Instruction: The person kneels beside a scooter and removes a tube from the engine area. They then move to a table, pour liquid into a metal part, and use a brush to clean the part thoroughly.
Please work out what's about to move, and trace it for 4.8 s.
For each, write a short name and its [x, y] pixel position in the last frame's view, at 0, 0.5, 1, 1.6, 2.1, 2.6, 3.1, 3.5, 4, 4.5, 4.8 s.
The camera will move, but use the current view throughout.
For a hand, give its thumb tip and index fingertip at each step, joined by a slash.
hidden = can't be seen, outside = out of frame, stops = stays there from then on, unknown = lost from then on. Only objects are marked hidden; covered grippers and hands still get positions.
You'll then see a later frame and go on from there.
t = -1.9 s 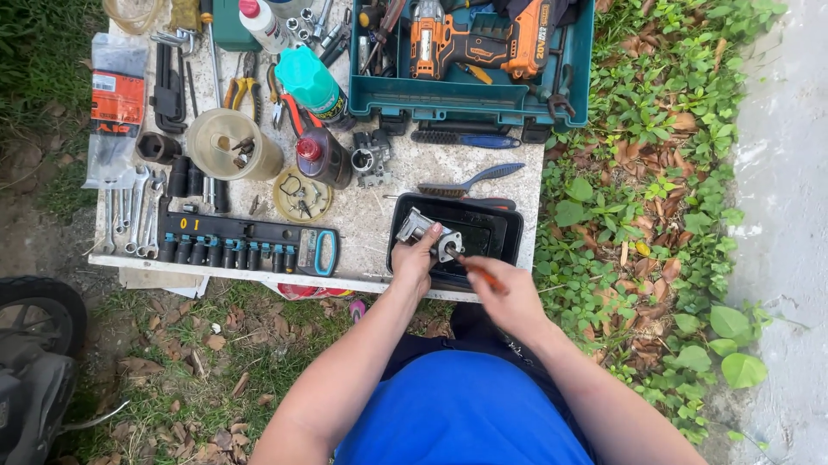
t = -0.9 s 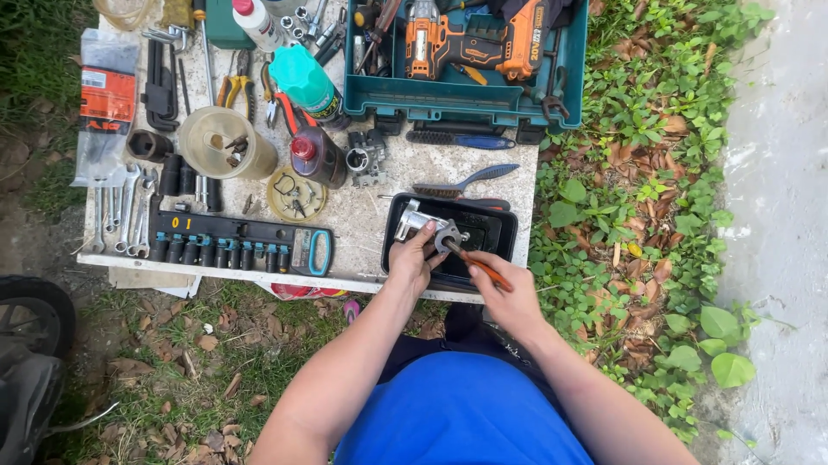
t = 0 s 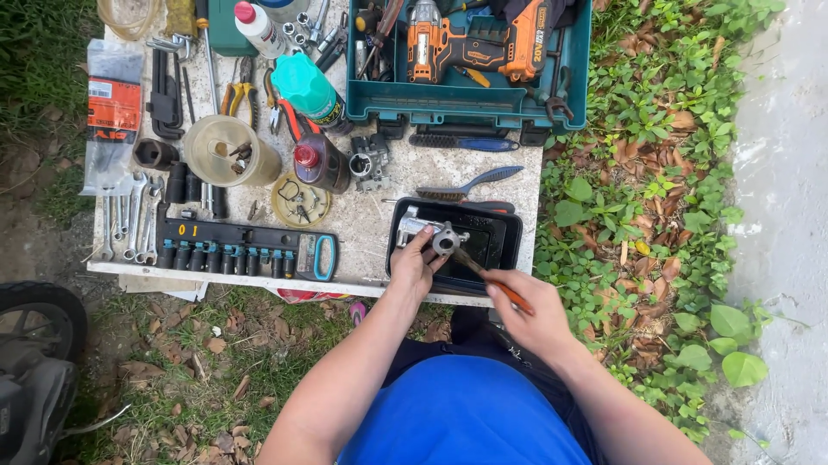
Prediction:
orange-handled cleaning brush: [495, 283] [491, 289] [479, 267] [485, 253] [483, 252] [478, 270] [474, 273] [486, 263] [482, 270] stops
left hand: [433, 223]/[422, 230] [418, 219]/[423, 229] [438, 223]/[428, 237] [447, 223]/[436, 230] [445, 217]/[439, 226] [450, 220]/[439, 231] [451, 222]/[445, 226] [442, 223]/[439, 219] [449, 225]/[442, 226] [448, 227]/[442, 226] [452, 232]/[441, 224]
right hand: [491, 287]/[480, 277] [491, 306]/[485, 292] [472, 273]/[463, 261] [493, 253]/[485, 245] [492, 262]/[485, 249] [483, 284]/[476, 273] [484, 288]/[478, 277] [511, 266]/[494, 266] [500, 273]/[490, 274] [503, 276]/[494, 277] [495, 286]/[495, 279]

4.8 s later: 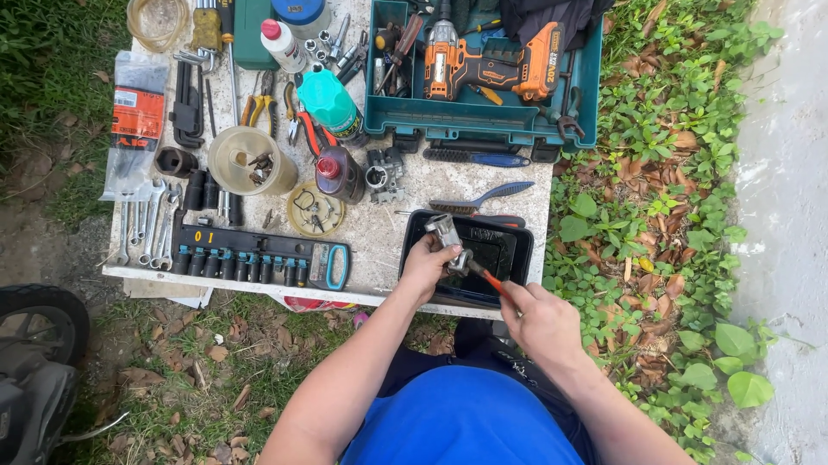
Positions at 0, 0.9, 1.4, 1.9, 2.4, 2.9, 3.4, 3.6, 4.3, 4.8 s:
orange-handled cleaning brush: [492, 280] [499, 273] [498, 273] [499, 276] [501, 282] [502, 279] [509, 282] [517, 279] [505, 274] [501, 277]
left hand: [461, 244]/[450, 236] [454, 239]/[444, 234] [459, 238]/[448, 234] [459, 244]/[450, 236] [456, 251]/[448, 227] [450, 261]/[452, 232] [440, 258]/[435, 229] [452, 263]/[446, 241] [447, 273]/[452, 247] [445, 273]/[453, 247]
right hand: [505, 299]/[504, 291] [511, 289]/[508, 280] [517, 289]/[513, 285] [516, 293]/[509, 283] [523, 304]/[513, 294] [514, 298]/[510, 287] [517, 292]/[515, 280] [529, 290]/[522, 280] [514, 289]/[506, 279] [513, 292]/[502, 281]

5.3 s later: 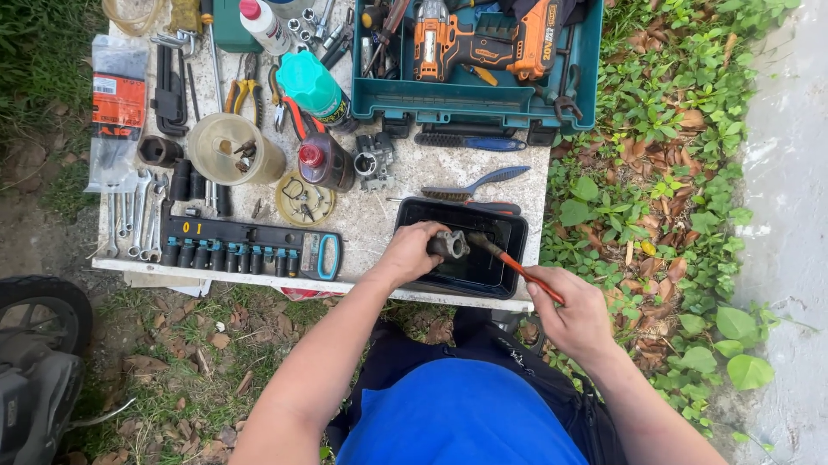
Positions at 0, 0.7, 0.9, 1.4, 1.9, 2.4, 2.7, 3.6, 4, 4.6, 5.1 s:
orange-handled cleaning brush: [516, 266] [484, 275] [482, 278] [482, 271] [502, 276] [471, 286] [507, 279] [495, 265] [476, 263] [483, 270] [485, 268]
right hand: [532, 288]/[522, 275] [512, 295]/[503, 281] [505, 296]/[496, 281] [503, 296]/[492, 283] [524, 295]/[512, 281] [479, 293]/[472, 281] [528, 297]/[520, 287] [511, 278]/[512, 270] [499, 281]/[497, 272] [492, 283]/[488, 273] [494, 286]/[490, 275]

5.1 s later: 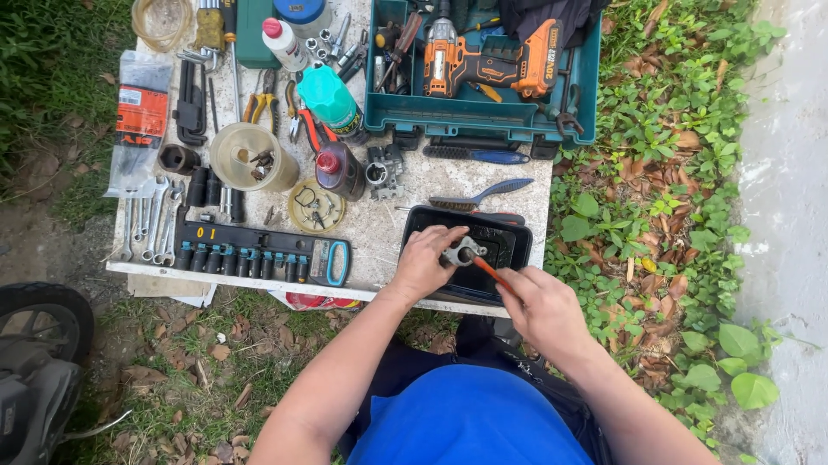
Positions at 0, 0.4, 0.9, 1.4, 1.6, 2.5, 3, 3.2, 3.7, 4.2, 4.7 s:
silver metal carburetor body: [462, 252] [454, 251] [457, 257] [450, 252] [450, 250] [446, 246] [457, 250] [461, 251] [462, 246] [443, 245] [441, 241]
orange-handled cleaning brush: [490, 270] [483, 269] [483, 262] [489, 258] [484, 256] [471, 266] [474, 282] [483, 273] [483, 275] [535, 285] [516, 281]
left hand: [455, 265]/[465, 232] [451, 269]/[459, 235] [445, 275]/[467, 229] [454, 275]/[461, 234] [454, 270]/[453, 236] [453, 265]/[454, 239] [457, 270]/[453, 241] [451, 262]/[451, 251] [465, 242]/[466, 256] [437, 233]/[445, 243] [437, 231]/[440, 243]
right hand: [499, 288]/[495, 277] [484, 277]/[483, 268] [484, 269]/[478, 261] [498, 262]/[491, 256] [488, 262]/[481, 257] [472, 273]/[465, 262] [473, 288]/[470, 277] [478, 282]/[471, 270] [479, 284]/[474, 270] [546, 298]/[539, 286] [529, 296]/[520, 285]

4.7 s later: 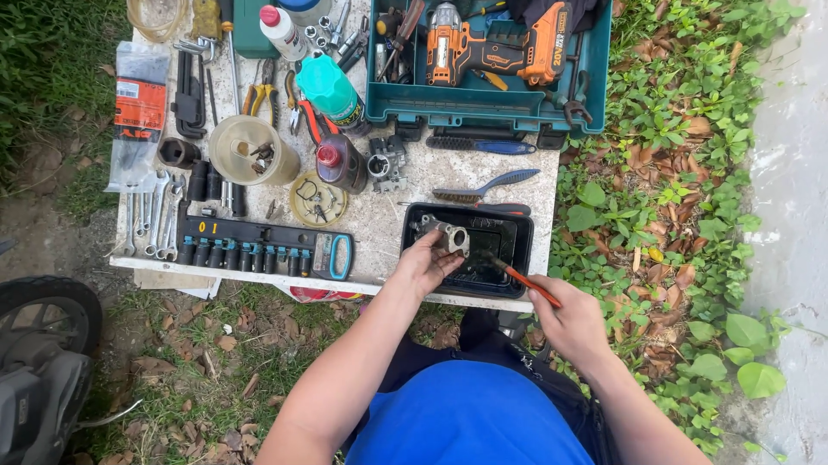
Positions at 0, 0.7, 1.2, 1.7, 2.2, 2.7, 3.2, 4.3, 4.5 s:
silver metal carburetor body: [444, 235] [448, 234] [449, 236] [446, 237] [447, 240] [447, 242] [444, 240] [458, 247] [460, 243]
orange-handled cleaning brush: [520, 278] [508, 269] [502, 271] [494, 279] [495, 286] [498, 275] [507, 274] [494, 264] [487, 268]
left hand: [440, 226]/[443, 237] [464, 226]/[447, 238] [461, 227]/[455, 240] [457, 229]/[450, 241] [446, 230]/[445, 242] [451, 231]/[443, 245] [446, 232]/[439, 244] [456, 236]/[456, 245] [452, 236]/[452, 242]
right hand: [533, 292]/[524, 281] [518, 281]/[512, 272] [519, 287]/[512, 278] [509, 289]/[502, 281] [507, 294]/[498, 286] [511, 293]/[504, 281] [527, 292]/[517, 281] [493, 276]/[488, 265] [485, 274]/[478, 264]

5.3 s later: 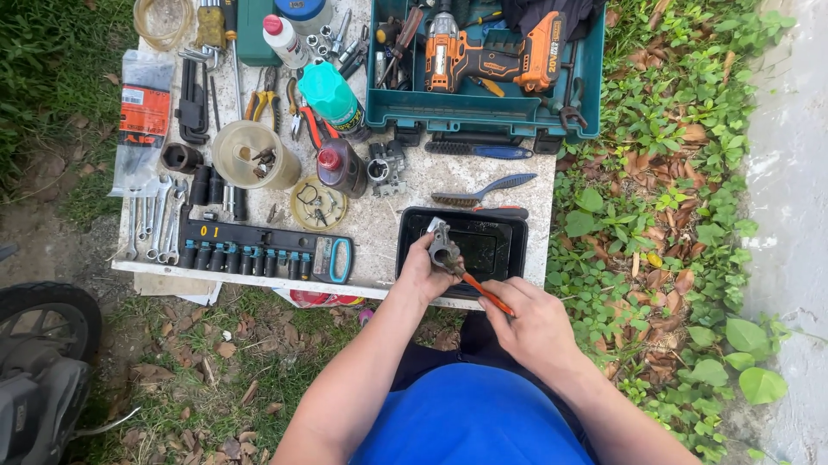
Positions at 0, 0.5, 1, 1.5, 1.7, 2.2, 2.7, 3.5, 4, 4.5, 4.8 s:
silver metal carburetor body: [444, 248] [456, 244] [460, 243] [445, 249] [433, 250] [449, 242] [457, 241] [432, 242] [443, 242] [450, 245] [453, 246]
orange-handled cleaning brush: [480, 288] [484, 282] [510, 272] [481, 275] [465, 286] [523, 298] [483, 270] [505, 275] [499, 287] [481, 279] [477, 279]
left hand: [437, 234]/[451, 242] [456, 235]/[458, 247] [458, 237]/[458, 242] [437, 246]/[440, 248] [425, 247]/[436, 250] [442, 223]/[456, 234] [449, 225]/[456, 242] [425, 230]/[429, 241] [437, 234]/[444, 238] [445, 226]/[450, 239] [449, 231]/[450, 240]
right hand: [487, 300]/[482, 290] [486, 293]/[483, 283] [513, 282]/[505, 272] [478, 285]/[474, 275] [468, 300]/[464, 287] [535, 317]/[532, 296] [481, 283]/[476, 270] [512, 288]/[507, 280] [510, 303]/[503, 292] [480, 286]/[475, 275] [476, 291]/[471, 278]

